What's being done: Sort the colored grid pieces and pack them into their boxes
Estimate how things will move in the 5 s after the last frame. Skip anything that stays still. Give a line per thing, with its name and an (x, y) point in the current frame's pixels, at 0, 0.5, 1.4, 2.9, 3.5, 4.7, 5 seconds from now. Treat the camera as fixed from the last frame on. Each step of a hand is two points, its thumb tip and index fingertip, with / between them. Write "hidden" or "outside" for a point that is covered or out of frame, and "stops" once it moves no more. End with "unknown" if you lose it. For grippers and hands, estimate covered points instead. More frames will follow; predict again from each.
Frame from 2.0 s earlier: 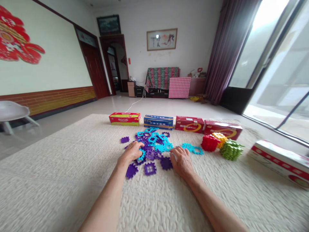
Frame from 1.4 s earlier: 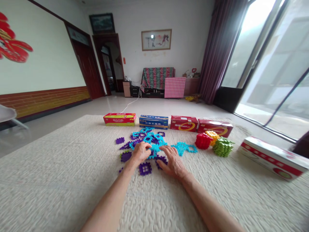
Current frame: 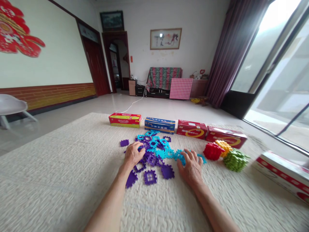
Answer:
green grid piece: (130, 163) (130, 163) (130, 163) (130, 163) hidden (134, 172) (138, 160)
solid purple grid piece: (131, 179) (131, 179) (131, 179) (131, 179) (130, 181) (132, 188) (132, 188)
left hand: (143, 148)/(144, 145) (147, 151)/(149, 148) (133, 136)/(135, 138) (141, 143)/(144, 141) (126, 164)/(128, 159) (129, 164)/(131, 158) (132, 155)/(134, 149)
right hand: (180, 159)/(180, 153) (180, 159)/(181, 153) (180, 158)/(180, 154) (179, 157)/(180, 154) (136, 179)/(131, 171) (142, 174)/(142, 172) (151, 174)/(149, 164)

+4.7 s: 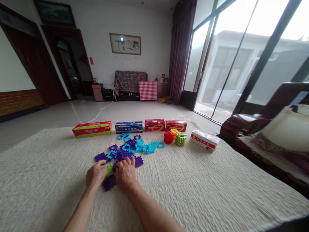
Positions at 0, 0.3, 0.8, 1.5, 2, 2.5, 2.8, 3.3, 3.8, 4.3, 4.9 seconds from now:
green grid piece: (109, 171) (111, 160) (157, 149) (165, 152) (165, 152) (165, 152) (165, 152) (165, 152) (165, 151) (179, 141) (180, 142)
left hand: (103, 167)/(105, 162) (105, 157)/(106, 152) (157, 147)/(159, 144) (159, 141)/(161, 140) stops
right hand: (116, 169)/(116, 168) (123, 166)/(121, 159) (159, 154)/(158, 144) (167, 151)/(165, 143) (184, 135)/(177, 132) (183, 136)/(177, 134) (184, 135)/(177, 132) (182, 136)/(177, 132) (167, 155)/(163, 148) (182, 146)/(179, 138) (184, 147)/(180, 139)

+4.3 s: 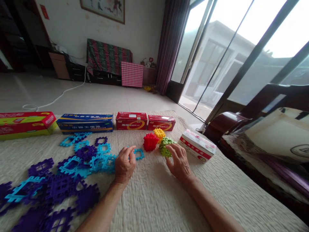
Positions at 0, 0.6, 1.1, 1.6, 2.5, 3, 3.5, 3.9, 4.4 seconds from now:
light blue grid frame piece: (139, 154) (139, 154) (139, 154) (139, 154) (129, 156) (126, 158) (129, 160) stops
left hand: (131, 151)/(136, 148) (131, 151)/(136, 148) (132, 152)/(137, 149) (130, 168)/(135, 161) (128, 170)/(134, 165) (116, 165)/(122, 153) (121, 166)/(126, 154) (121, 166)/(126, 155) (118, 164)/(122, 152)
right hand: (169, 157)/(166, 146) (171, 158)/(167, 147) (155, 168)/(148, 158) (142, 168)/(137, 160) (141, 167)/(135, 158) (133, 165)/(124, 151) (133, 166)/(125, 154) (136, 164)/(128, 153) (136, 164)/(128, 155)

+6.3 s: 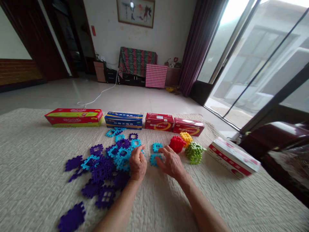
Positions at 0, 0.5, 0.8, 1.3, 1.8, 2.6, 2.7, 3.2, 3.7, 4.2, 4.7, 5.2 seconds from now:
light blue grid piece: (155, 160) (155, 161) (158, 147) (157, 147) (157, 146) (157, 146) (157, 146) hidden hidden hidden hidden hidden
solid light blue grid piece: hidden hidden hidden hidden (140, 157) (147, 159) (147, 160) (155, 145) stops
left hand: (140, 151)/(145, 146) (141, 152)/(146, 147) (141, 152)/(146, 147) (139, 151)/(145, 146) (129, 148)/(132, 142) (132, 149)/(136, 142) (132, 148)/(136, 143) (133, 148)/(137, 144) (134, 149)/(138, 143) stops
right hand: (158, 158)/(158, 153) (157, 167)/(155, 159) (159, 152)/(157, 145) (158, 152)/(154, 145) (143, 164)/(136, 153) (147, 164)/(145, 155) (148, 165)/(146, 157) (157, 150)/(151, 142) (159, 153)/(153, 139) (159, 153)/(152, 140) (158, 151)/(153, 140) (162, 157)/(157, 152)

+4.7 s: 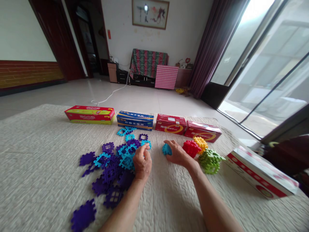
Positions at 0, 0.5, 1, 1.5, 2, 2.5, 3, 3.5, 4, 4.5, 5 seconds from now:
light blue grid frame piece: (147, 144) (147, 144) (147, 144) (147, 144) (153, 141) (152, 151) (169, 148) stops
left hand: (145, 150)/(149, 145) (146, 151)/(152, 146) (143, 147)/(150, 142) (145, 145)/(148, 139) (152, 141)/(151, 146) (154, 153)/(153, 148) (164, 149)/(170, 143) (168, 151)/(175, 146) (168, 155)/(175, 144) (159, 146)/(163, 135) (126, 131)/(127, 126)
right hand: (169, 156)/(164, 142) (174, 163)/(168, 156) (179, 168)/(173, 168) (177, 165)/(171, 163) (178, 164)/(172, 163) (178, 165)/(172, 162) (180, 163)/(174, 160) (183, 163)/(178, 159) (183, 163)/(178, 159) (177, 163)/(172, 160) (128, 138)/(131, 133)

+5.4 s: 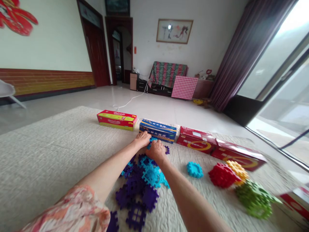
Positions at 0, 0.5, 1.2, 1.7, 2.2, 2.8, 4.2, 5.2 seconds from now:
light blue grid piece: (151, 139) (151, 136) (149, 173) hidden hidden hidden hidden hidden
light blue grid piece: (149, 146) (152, 145) (166, 180) (173, 178) (173, 178) hidden hidden hidden
light blue grid frame piece: (127, 169) (127, 169) (127, 169) (126, 170) (160, 164) hidden hidden hidden
light blue grid piece: hidden hidden hidden hidden hidden (185, 186) (199, 169) (200, 169)
left hand: (149, 141)/(150, 140) (149, 141)/(148, 139) (143, 163)/(146, 161) (123, 165)/(129, 160) (155, 160)/(159, 155) (184, 190)/(188, 175) (196, 173)/(201, 161) (175, 184)/(177, 177)
right hand: (148, 149)/(153, 144) (152, 150)/(154, 141) (169, 191)/(166, 178) (176, 209)/(168, 197) (209, 199)/(201, 192) (213, 191)/(205, 186) (215, 188)/(209, 186) (213, 188)/(207, 185)

